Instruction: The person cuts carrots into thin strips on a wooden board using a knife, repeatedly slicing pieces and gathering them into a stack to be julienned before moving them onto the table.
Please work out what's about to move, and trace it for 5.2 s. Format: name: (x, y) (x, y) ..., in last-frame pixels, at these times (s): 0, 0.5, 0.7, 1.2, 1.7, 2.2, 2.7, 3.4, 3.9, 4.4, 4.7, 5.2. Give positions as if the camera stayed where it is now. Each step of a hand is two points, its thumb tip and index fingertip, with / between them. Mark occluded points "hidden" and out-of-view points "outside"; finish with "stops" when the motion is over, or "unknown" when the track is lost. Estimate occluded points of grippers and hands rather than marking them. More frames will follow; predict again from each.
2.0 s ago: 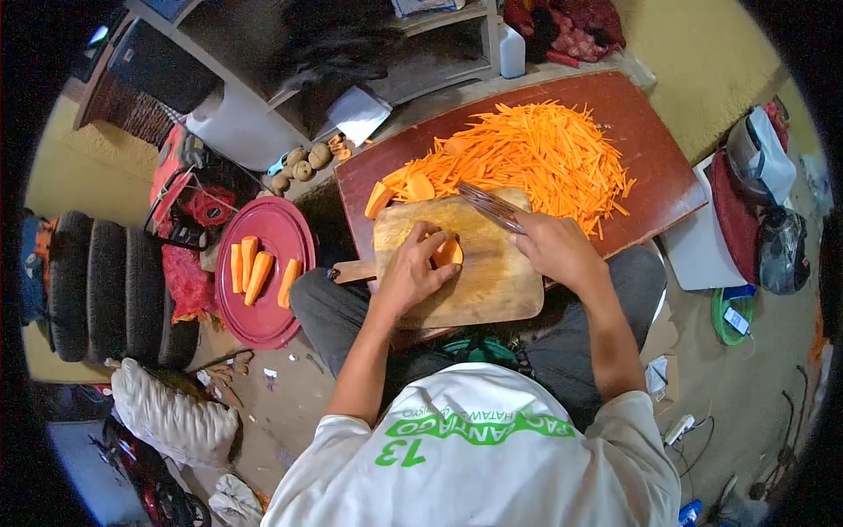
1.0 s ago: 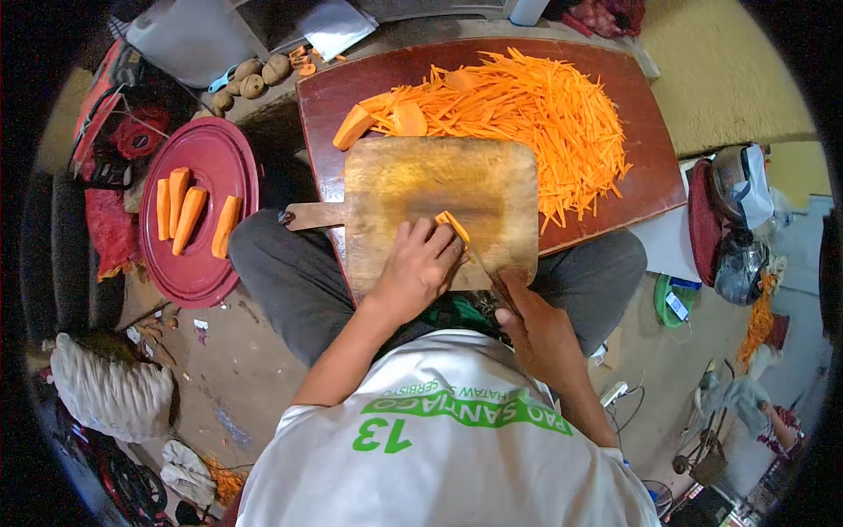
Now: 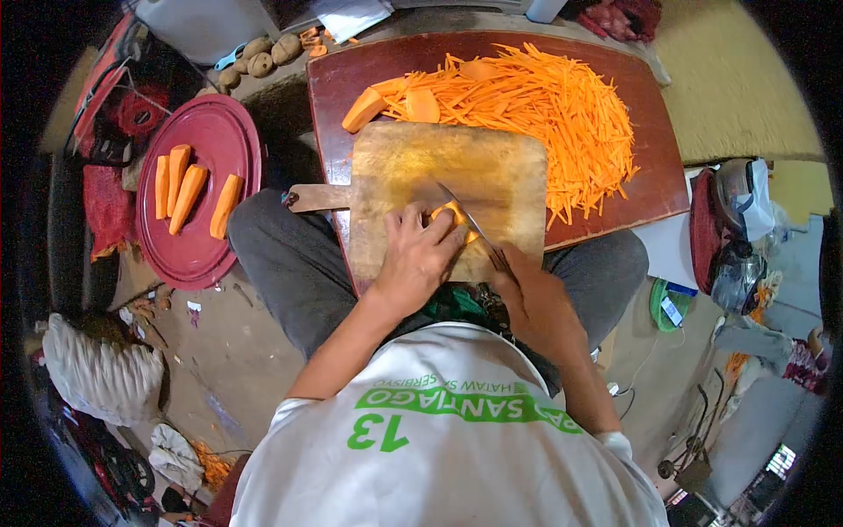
knife with patterned blade and wooden handle: (477, 229) (480, 244) (456, 202) (458, 209) (464, 223) (470, 239) (471, 245) (444, 214) (448, 220) (451, 229) (432, 208) (438, 220)
stack of carrot slices: (454, 224) (453, 222) (452, 218) (450, 220) (450, 222) (452, 219) (454, 218) (449, 212) (452, 212) (453, 214) (448, 206) (448, 208)
left hand: (456, 250)/(463, 231) (452, 249)/(460, 230) (453, 251)/(459, 234) (450, 250)/(455, 232) (446, 254)/(455, 232) (445, 253)/(451, 231) (442, 253)/(447, 235) (439, 256)/(442, 244) (436, 250)/(443, 232) (435, 254)/(439, 236) stops
right hand: (497, 276)/(499, 251) (500, 284)/(498, 255) (477, 246)/(471, 221) (477, 250)/(476, 223) (486, 258)/(483, 232) (490, 281)/(491, 253) (488, 286)/(489, 260) (463, 253)/(463, 226) (466, 253)/(465, 229) (469, 266)/(469, 241) (455, 243)/(452, 225) (460, 250)/(455, 227)

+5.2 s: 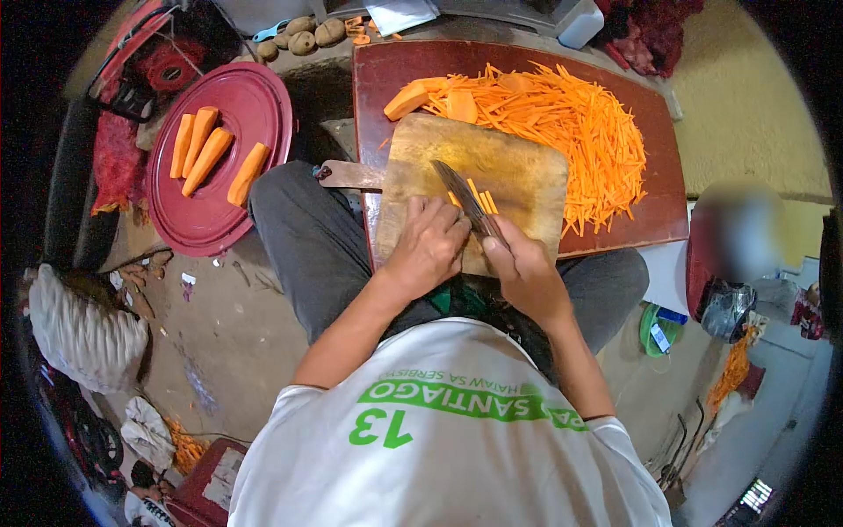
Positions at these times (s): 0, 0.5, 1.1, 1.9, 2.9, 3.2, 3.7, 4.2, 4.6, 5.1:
knife with patterned blade and wooden handle: (473, 211) (478, 219) (490, 204) (485, 237) (617, 159) (570, 182) (582, 193) (559, 193) (551, 192) (547, 190)
stack of carrot slices: (479, 203) (483, 207) (475, 221) (487, 209) hidden hidden hidden hidden hidden hidden
left hand: (456, 247)/(465, 228) (459, 242)/(469, 223) (457, 234)/(463, 226) (451, 213)/(449, 207) (448, 207)/(440, 203) (499, 202)/(494, 193) (577, 143)/(579, 133) (482, 122)/(479, 112) (457, 109)/(462, 87) (457, 111)/(462, 103)
right hand: (491, 241)/(487, 219) (498, 255)/(494, 236) (502, 234)/(499, 212) (508, 269)/(503, 248) (620, 190)/(624, 179) (575, 215)/(588, 197) (575, 223)/(588, 206) (561, 227)/(573, 214) (542, 235)/(557, 212) (539, 233)/(556, 208)

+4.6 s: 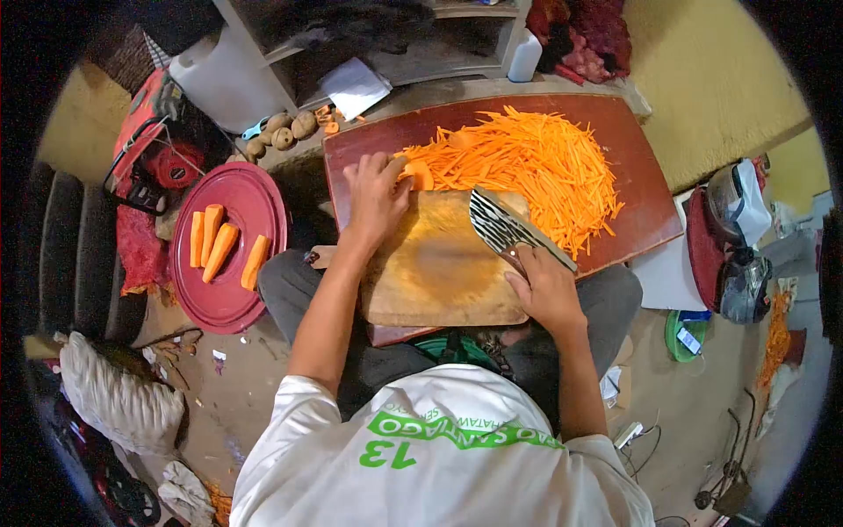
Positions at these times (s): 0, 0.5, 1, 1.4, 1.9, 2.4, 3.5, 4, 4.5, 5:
stack of wide carrot slices: (416, 175) (417, 174) (419, 173) (422, 174) (428, 190) (433, 208) (454, 235) (458, 239) (461, 253) (462, 253)
left hand: (408, 181)/(406, 161) (414, 182)/(416, 173) (420, 182)/(418, 171) (418, 178)/(417, 164) (419, 183)/(418, 178) (426, 218)/(428, 196) (442, 247)/(446, 226) (455, 239)/(452, 223) (459, 251)/(455, 239) (458, 250)/(455, 240)
right hand: (510, 277)/(520, 252) (510, 275)/(519, 248) (578, 282)/(602, 248) (610, 271)/(621, 259) (615, 266)/(618, 265) (614, 264)/(617, 265) (614, 265)/(619, 261) stops

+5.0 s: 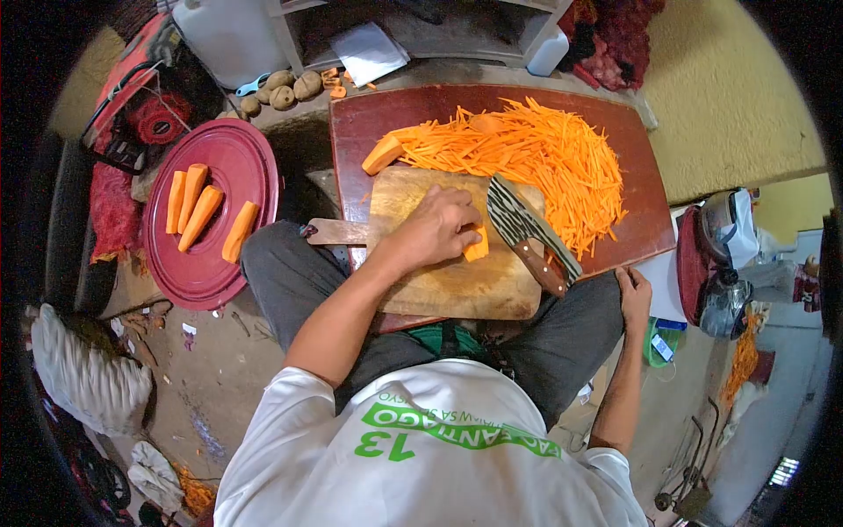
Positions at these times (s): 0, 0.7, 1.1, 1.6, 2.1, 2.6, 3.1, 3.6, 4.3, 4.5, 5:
right hand: (620, 270)/(622, 267) (624, 270)/(623, 268) (626, 275)/(636, 265) (593, 348)/(623, 335) (582, 367)/(601, 356) stops

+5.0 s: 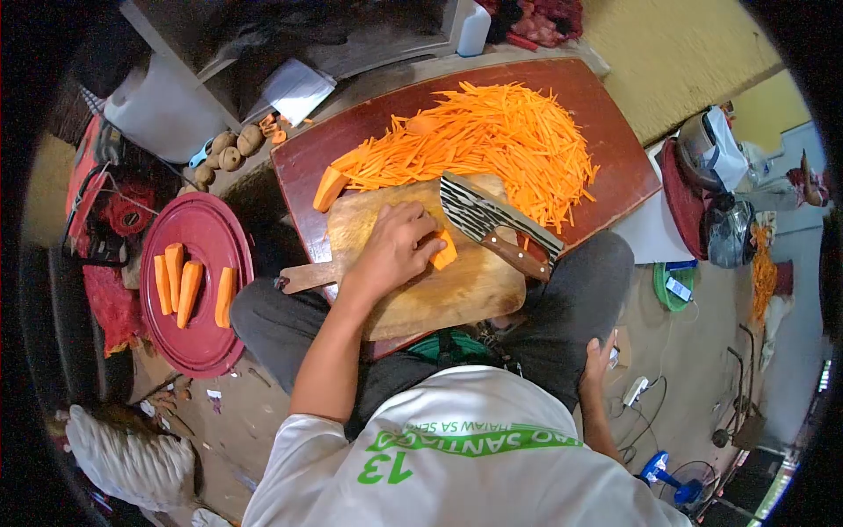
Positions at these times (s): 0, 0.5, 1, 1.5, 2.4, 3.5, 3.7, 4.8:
knife with patterned blade and wooden handle: (497, 225) (497, 225) (497, 225) (497, 225) (494, 221) (479, 278) (460, 257) (465, 266)
left hand: (441, 246)/(431, 234) (439, 245)/(433, 233) (443, 246)/(435, 233) (444, 269)/(438, 233) (440, 267)/(434, 245) (436, 271)/(442, 257) (442, 267)/(445, 252) (433, 271)/(440, 255)
right hand: (592, 341)/(607, 323) (592, 340)/(606, 321) (592, 342)/(608, 320) (593, 342)/(606, 320) (513, 272)/(507, 236) (503, 316)/(497, 282) (484, 290)/(480, 258) (488, 296)/(479, 267)

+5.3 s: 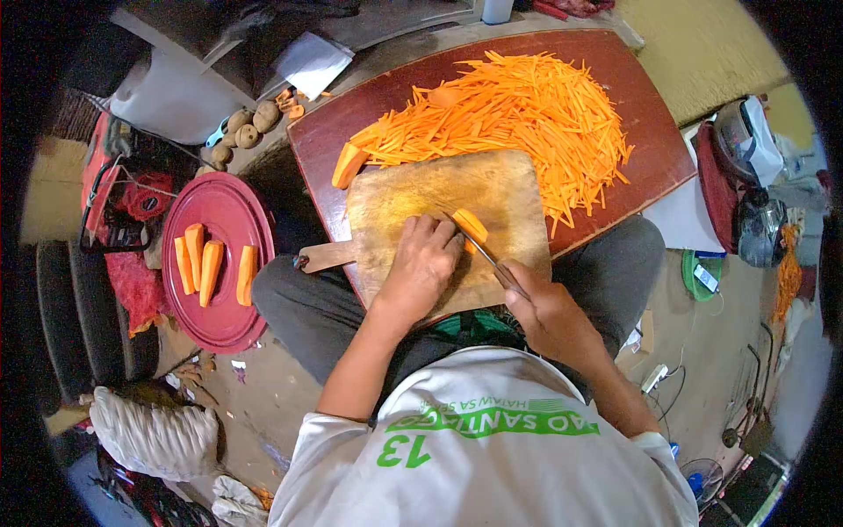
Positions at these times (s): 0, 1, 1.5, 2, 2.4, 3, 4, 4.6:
knife with patterned blade and wooden handle: (485, 253) (465, 239) (454, 233) (459, 237) (457, 238) (474, 272) (541, 181) (521, 201)
left hand: (452, 255)/(457, 239) (446, 255)/(449, 237) (445, 258)/(447, 239) (442, 266)/(446, 239) (440, 268)/(445, 241) (408, 224)/(407, 218) (400, 215)/(399, 203) (359, 175)/(339, 145)
right hand: (507, 291)/(500, 260) (487, 271)/(482, 244) (481, 266)/(475, 244) (482, 265)/(474, 239) (483, 269)/(474, 243) (508, 301)/(500, 280) (570, 198)/(557, 200) (538, 229)/(530, 216)

